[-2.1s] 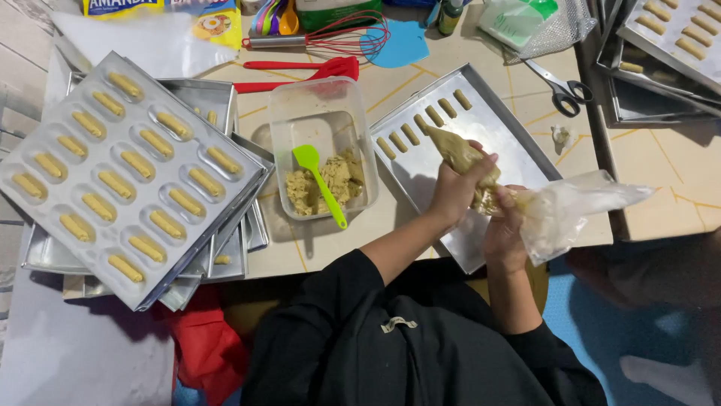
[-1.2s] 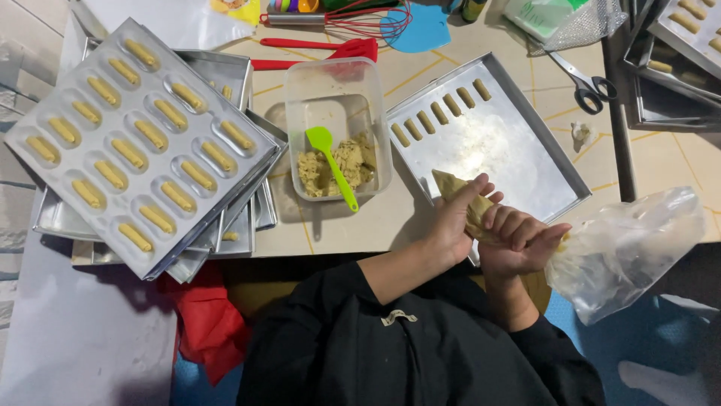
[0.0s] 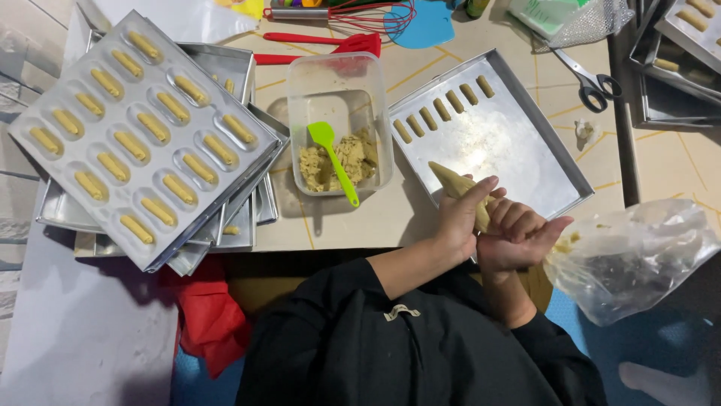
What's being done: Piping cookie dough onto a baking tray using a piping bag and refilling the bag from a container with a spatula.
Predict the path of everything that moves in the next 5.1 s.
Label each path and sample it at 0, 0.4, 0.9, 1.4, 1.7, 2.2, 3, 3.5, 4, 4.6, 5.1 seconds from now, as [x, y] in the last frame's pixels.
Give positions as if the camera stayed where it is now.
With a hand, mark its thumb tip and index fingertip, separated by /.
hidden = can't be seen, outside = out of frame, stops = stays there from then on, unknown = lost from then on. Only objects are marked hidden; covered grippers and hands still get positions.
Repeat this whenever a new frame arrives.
clear piping bag of dough: [539, 235] [533, 226] [523, 220] [516, 217] [515, 218] [517, 219] [530, 229] [533, 232] stops
left hand: [499, 180]/[474, 178] [491, 170]/[488, 187] [475, 170]/[478, 188] [468, 169]/[473, 186] [467, 168]/[471, 184] [464, 170]/[465, 188] [465, 179]/[475, 197] [466, 185]/[475, 203] [465, 186]/[477, 206] [449, 243]/[450, 237] [344, 199]/[356, 184]
right hand: [568, 228]/[517, 247] [555, 212]/[501, 237] [541, 204]/[492, 234] [533, 196]/[488, 227] [532, 194]/[489, 226] [532, 195]/[491, 231] [546, 207]/[499, 241] [549, 214]/[503, 246] [552, 217]/[505, 249] [556, 221]/[507, 248] [552, 224]/[504, 253]

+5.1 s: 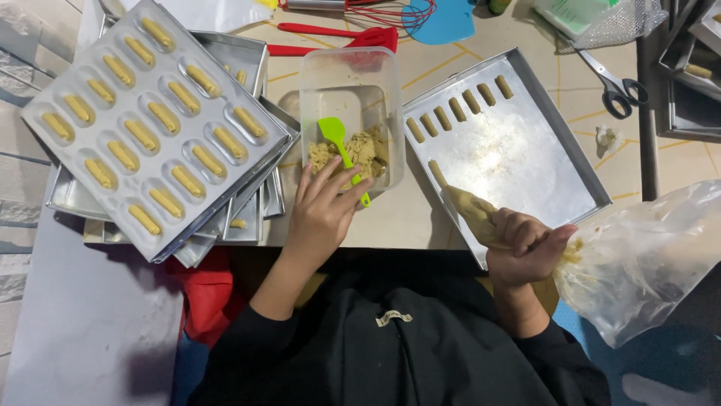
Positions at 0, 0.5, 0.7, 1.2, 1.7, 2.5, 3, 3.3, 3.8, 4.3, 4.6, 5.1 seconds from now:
clear piping bag of dough: [552, 246] [552, 248] [555, 248] [585, 264] [587, 267] [590, 267] [597, 267] [603, 264] [575, 228] [561, 217] [556, 215] [555, 216]
lime green spatula: [345, 158] [438, 203] [447, 189] [450, 189] [459, 186] [451, 191] [344, 157] stops
left hand: [356, 195]/[370, 181] [442, 222]/[445, 211] [455, 191]/[460, 179] [458, 194]/[463, 180] [465, 189]/[471, 176] [448, 205]/[456, 188] [346, 181]/[357, 175] [358, 211]/[370, 191] [517, 183]/[524, 186] [512, 165]/[509, 184] [504, 168]/[504, 186] [499, 168]/[503, 186]
right hand: [572, 232]/[518, 259] [572, 237]/[516, 262] [573, 237]/[517, 262] [615, 258]/[551, 276] [618, 260]/[551, 277] [622, 260]/[555, 277] [630, 262]/[563, 276] [639, 259]/[572, 273] [609, 223]/[546, 241] [588, 210]/[530, 229] [583, 204]/[528, 226] [582, 205]/[528, 229]

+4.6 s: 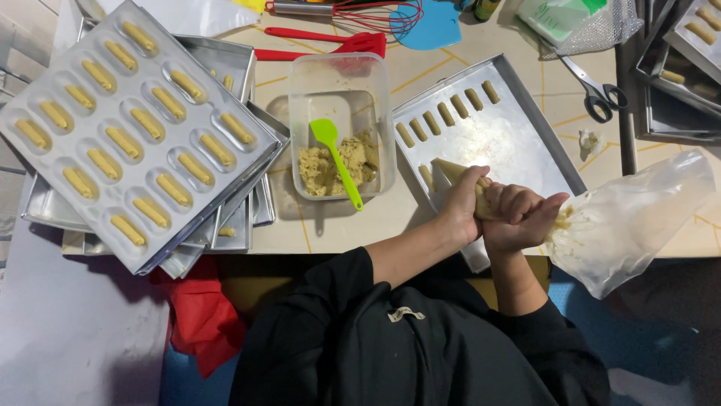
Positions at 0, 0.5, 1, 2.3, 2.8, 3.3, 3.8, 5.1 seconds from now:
clear piping bag of dough: [541, 214] [540, 215] [548, 227] [552, 241] [551, 243] [552, 244] [609, 259] [559, 208]
lime green spatula: [337, 160] [337, 160] [337, 160] [337, 160] [348, 165] [449, 197] [345, 152] [352, 155]
left hand: [490, 169]/[490, 186] [485, 169]/[489, 187] [482, 179]/[488, 195] [465, 279]/[467, 278] [365, 206]/[375, 194] [459, 201]/[471, 185] [355, 195]/[367, 180] [498, 160]/[492, 182]
right hand: [566, 203]/[514, 225] [566, 204]/[514, 229] [574, 217]/[517, 239] [578, 237]/[522, 254] [576, 238]/[519, 256] [576, 239]/[519, 257] [650, 262]/[580, 270] [586, 198]/[531, 221]

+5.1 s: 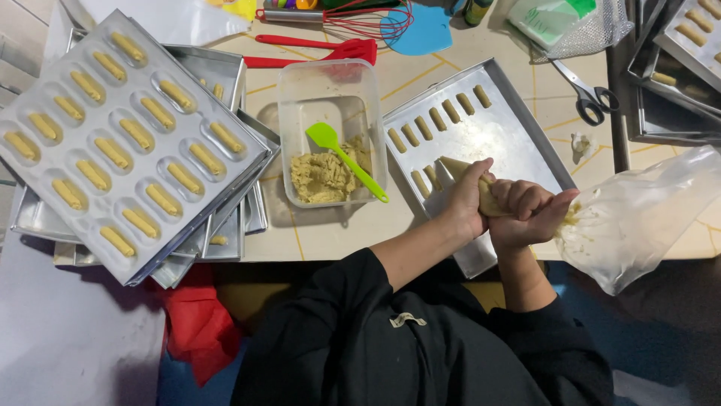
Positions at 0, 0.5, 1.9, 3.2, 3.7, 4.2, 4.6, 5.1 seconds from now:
clear piping bag of dough: [552, 209] [553, 209] [561, 237] [590, 257] [609, 243] [570, 206] [559, 202] [561, 205]
lime green spatula: [346, 159] [346, 159] [346, 159] [457, 184] [343, 171] [352, 169] stops
left hand: [491, 162]/[485, 183] [483, 166]/[487, 190] [505, 209]/[499, 218] [456, 210]/[461, 190] [376, 221]/[378, 211] [518, 159]/[524, 166] [503, 149]/[491, 174] [499, 159]/[493, 177]
right hand: [578, 199]/[524, 222] [577, 199]/[525, 224] [591, 232]/[534, 252] [625, 258]/[563, 271] [646, 244]/[579, 256] [600, 198]/[544, 221] [585, 191]/[533, 217] [587, 193]/[534, 220]

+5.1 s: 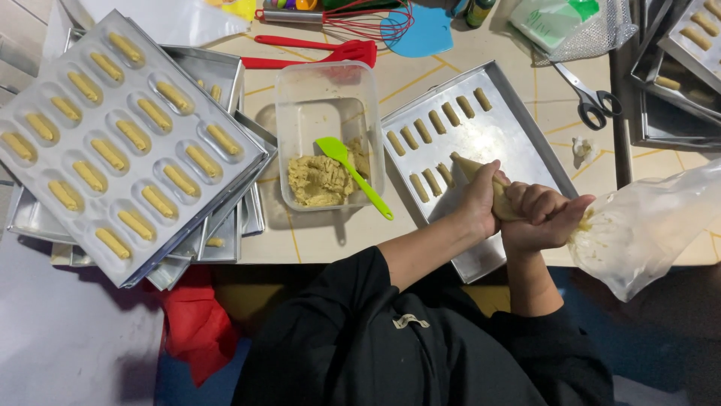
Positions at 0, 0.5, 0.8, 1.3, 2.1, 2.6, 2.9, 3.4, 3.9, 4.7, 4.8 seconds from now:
clear piping bag of dough: [563, 212] [574, 232] [576, 237] [573, 239] [572, 244] [610, 268] [626, 262] [614, 219] [604, 213] stops
lime green spatula: [353, 174] [353, 174] [353, 174] [353, 174] [457, 188] [464, 193] [349, 184] [354, 148] [354, 148] [410, 111] [362, 86]
left hand: [501, 163]/[495, 182] [502, 172]/[499, 195] [503, 178]/[502, 200] [503, 180]/[515, 202] [460, 206]/[470, 184] [467, 212]/[482, 194] [343, 223]/[377, 208] [530, 255]/[522, 230] [502, 208]/[500, 211] [394, 131]/[404, 111] [358, 101]/[360, 82]
right hand: [590, 202]/[535, 227] [603, 225]/[546, 245] [605, 233]/[546, 252] [602, 236]/[545, 254] [601, 242]/[543, 256] [649, 274]/[581, 282] [667, 272]/[598, 274] [652, 221]/[583, 232] [639, 213]/[576, 225] stops

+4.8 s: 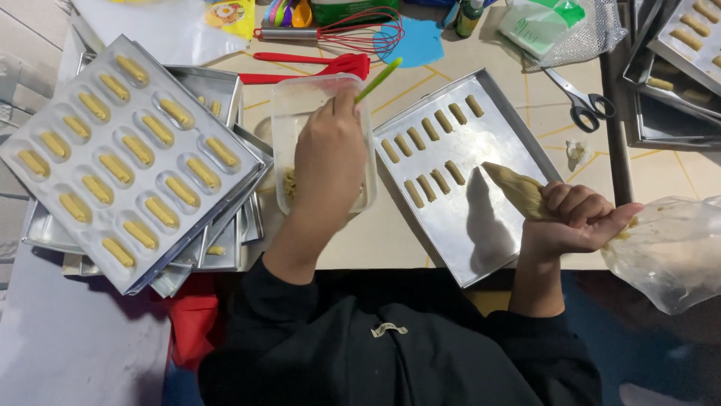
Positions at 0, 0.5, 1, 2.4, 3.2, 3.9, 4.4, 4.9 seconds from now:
clear piping bag of dough: [600, 217] [607, 212] [592, 202] [594, 229] [595, 232] [593, 231] [594, 231] [637, 236]
lime green spatula: [358, 97] [349, 137] [349, 137] [349, 137] [349, 137] [464, 151] [492, 141] [357, 170]
left hand: [355, 112]/[356, 93] [471, 180]/[465, 147] [534, 152]/[521, 170] [517, 177]/[522, 194] [526, 262]/[519, 276] [469, 159]/[481, 145] [496, 149]/[505, 142] [358, 187]/[382, 171]
right hand: [636, 215]/[574, 231] [643, 210]/[578, 224] [624, 193]/[566, 217] [627, 222]/[569, 242] [629, 231]/[572, 246] [626, 227]/[569, 243] [628, 228]/[569, 244] [676, 236]/[608, 247]

